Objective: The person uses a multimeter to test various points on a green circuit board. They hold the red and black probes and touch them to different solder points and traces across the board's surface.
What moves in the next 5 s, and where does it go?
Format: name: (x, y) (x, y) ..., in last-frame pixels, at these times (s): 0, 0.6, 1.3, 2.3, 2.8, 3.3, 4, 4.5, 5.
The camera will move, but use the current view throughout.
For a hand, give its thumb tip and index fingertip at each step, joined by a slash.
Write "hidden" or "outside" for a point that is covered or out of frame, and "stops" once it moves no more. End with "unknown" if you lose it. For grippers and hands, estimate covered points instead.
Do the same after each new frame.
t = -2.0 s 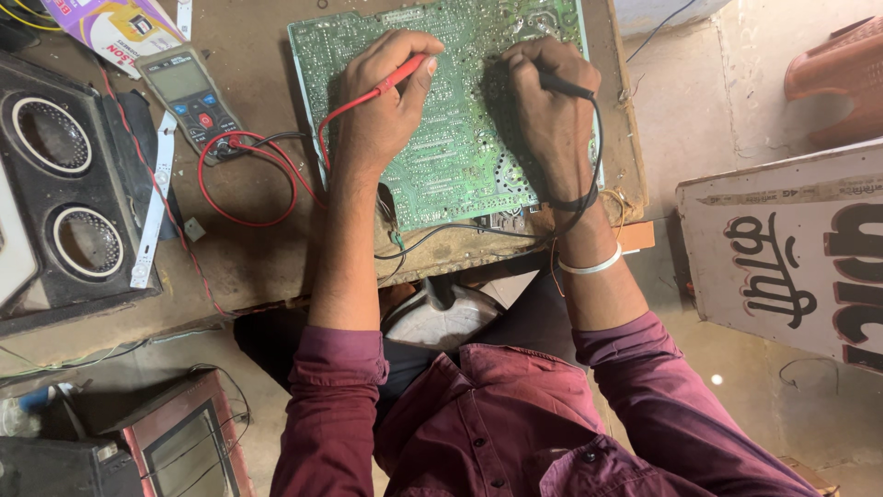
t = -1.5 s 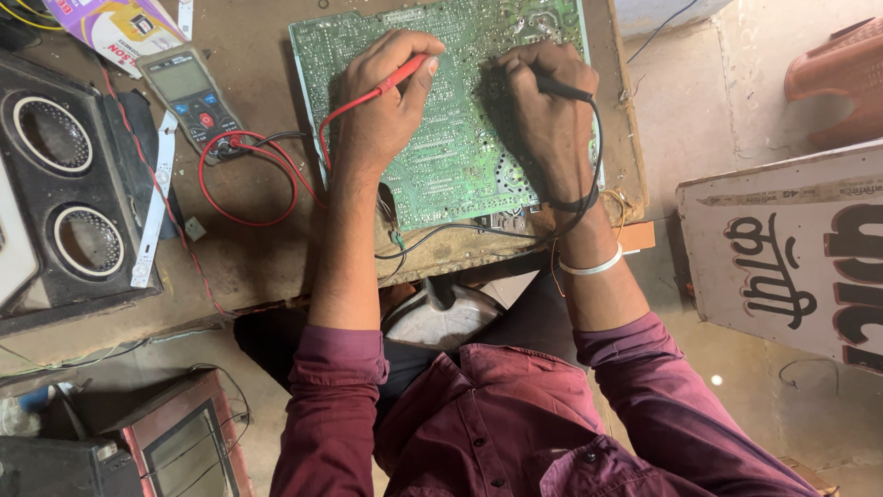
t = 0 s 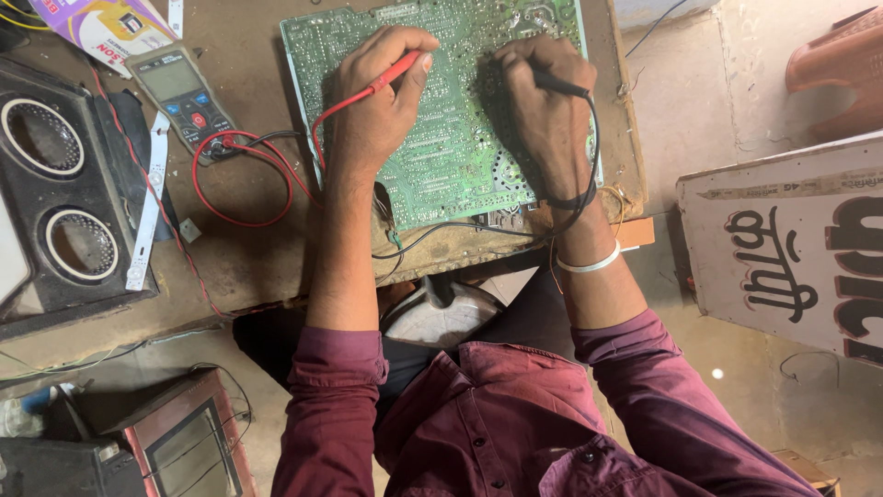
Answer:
red multimeter probe: (396, 70) (402, 94) (396, 85) stops
black multimeter probe: (550, 83) (531, 100) (568, 80) (562, 80) (561, 79) (556, 71) stops
left hand: (430, 54)/(430, 42) (450, 80)/(447, 67) (446, 60)/(436, 61) (433, 57)/(434, 39) stops
right hand: (517, 54)/(506, 54) (481, 88)/(486, 72) (546, 47)/(523, 36) (535, 57)/(507, 53) (536, 57)/(508, 51) (524, 53)/(514, 45) (519, 61)/(507, 53) stops

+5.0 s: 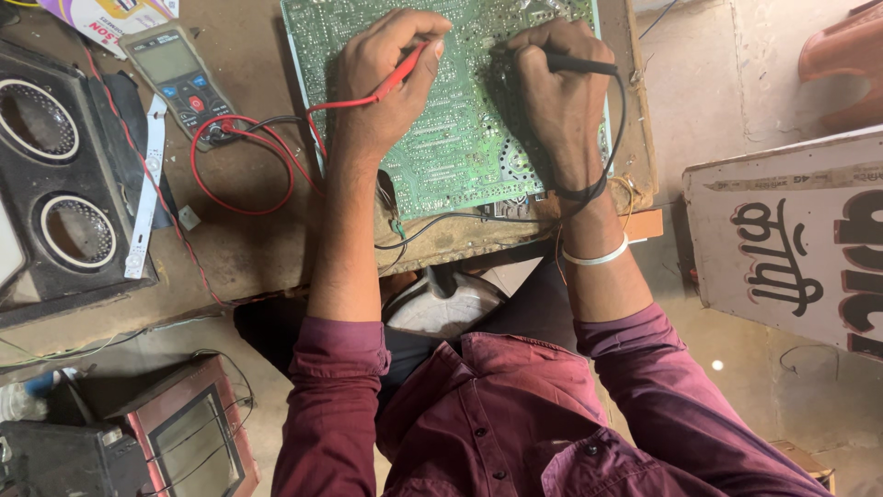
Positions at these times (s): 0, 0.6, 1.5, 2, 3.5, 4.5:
right hand: (535, 48)/(521, 42) (537, 47)/(521, 42) (538, 48)/(521, 40) (538, 50)/(521, 58) (547, 50)/(528, 58) (545, 51)/(529, 63)

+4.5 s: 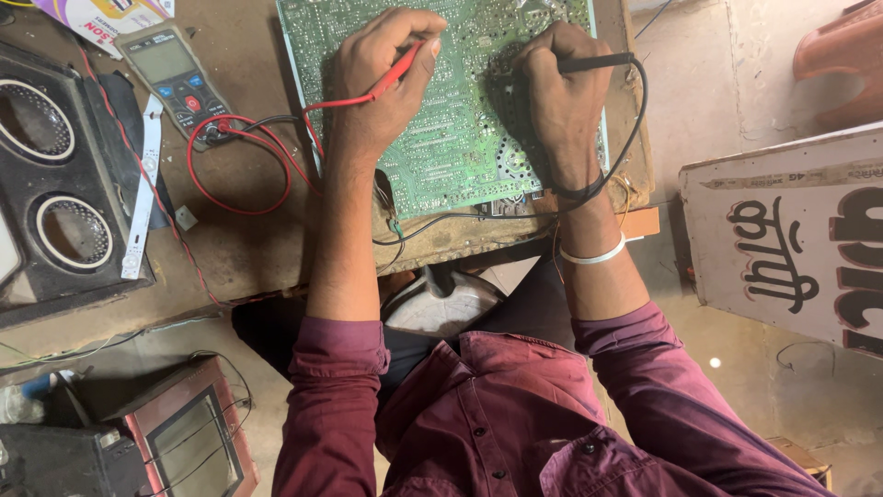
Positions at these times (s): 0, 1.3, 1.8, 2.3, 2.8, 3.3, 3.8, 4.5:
black multimeter probe: (575, 64) (576, 66) (576, 66) (574, 65) (572, 66) (567, 71) (565, 79) (565, 79)
right hand: (542, 51)/(526, 62) (542, 51)/(526, 64) (543, 53)/(527, 64) (541, 53)/(526, 64) (536, 55)/(522, 64) (534, 60)/(521, 67) (533, 65)/(521, 71) (533, 67)/(519, 70)

